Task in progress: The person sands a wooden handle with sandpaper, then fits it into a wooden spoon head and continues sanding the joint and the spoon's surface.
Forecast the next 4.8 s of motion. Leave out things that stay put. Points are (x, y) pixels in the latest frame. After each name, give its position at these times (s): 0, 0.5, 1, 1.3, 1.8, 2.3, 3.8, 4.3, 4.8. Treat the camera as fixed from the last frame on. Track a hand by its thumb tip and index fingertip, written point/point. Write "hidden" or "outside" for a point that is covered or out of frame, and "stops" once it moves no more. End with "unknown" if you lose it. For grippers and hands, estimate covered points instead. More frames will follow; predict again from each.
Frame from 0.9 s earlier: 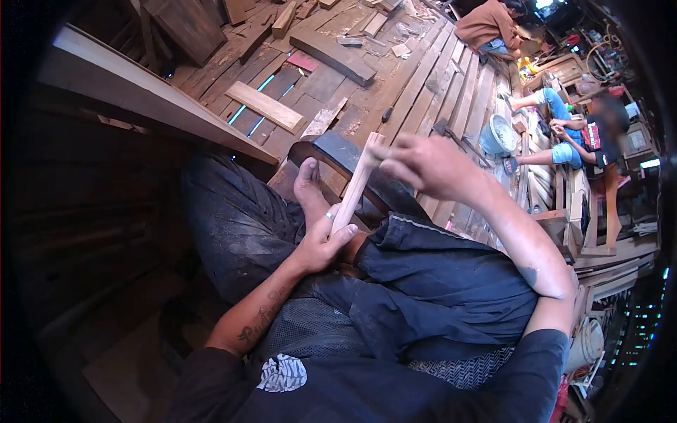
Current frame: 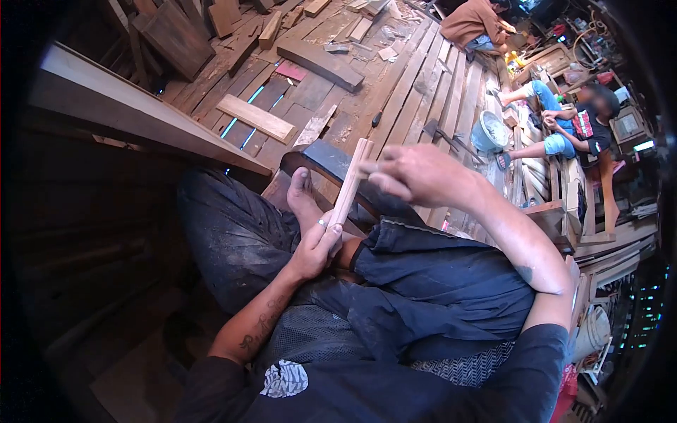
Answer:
small brown sandpaper piece: (365, 169) (366, 164) (355, 186) (350, 183) (368, 146) (364, 153) (387, 141) stops
right hand: (375, 181)/(368, 168) (378, 176)/(371, 162) (371, 191)/(356, 173) (367, 195)/(353, 175) (387, 163)/(377, 131) (390, 163)/(371, 131) (401, 157)/(384, 128) (399, 153)/(379, 127) (401, 147)/(383, 120)

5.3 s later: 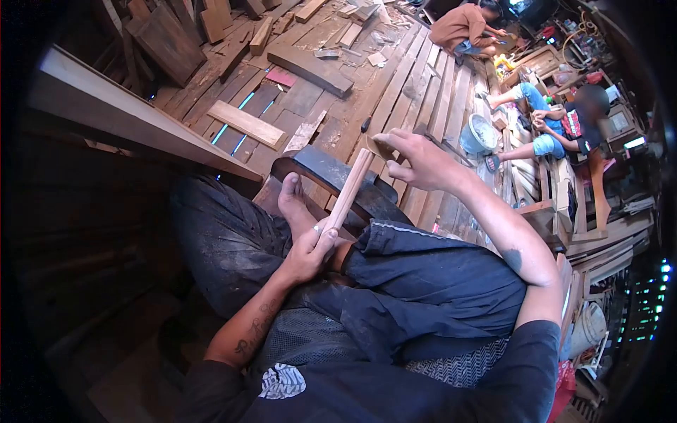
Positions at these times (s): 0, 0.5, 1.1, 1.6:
small brown sandpaper piece: (382, 149) (373, 137) (375, 130) (366, 152)
right hand: (389, 163)/(374, 135) (389, 162)/(368, 130) (397, 148)/(374, 117) (388, 166)/(354, 140)

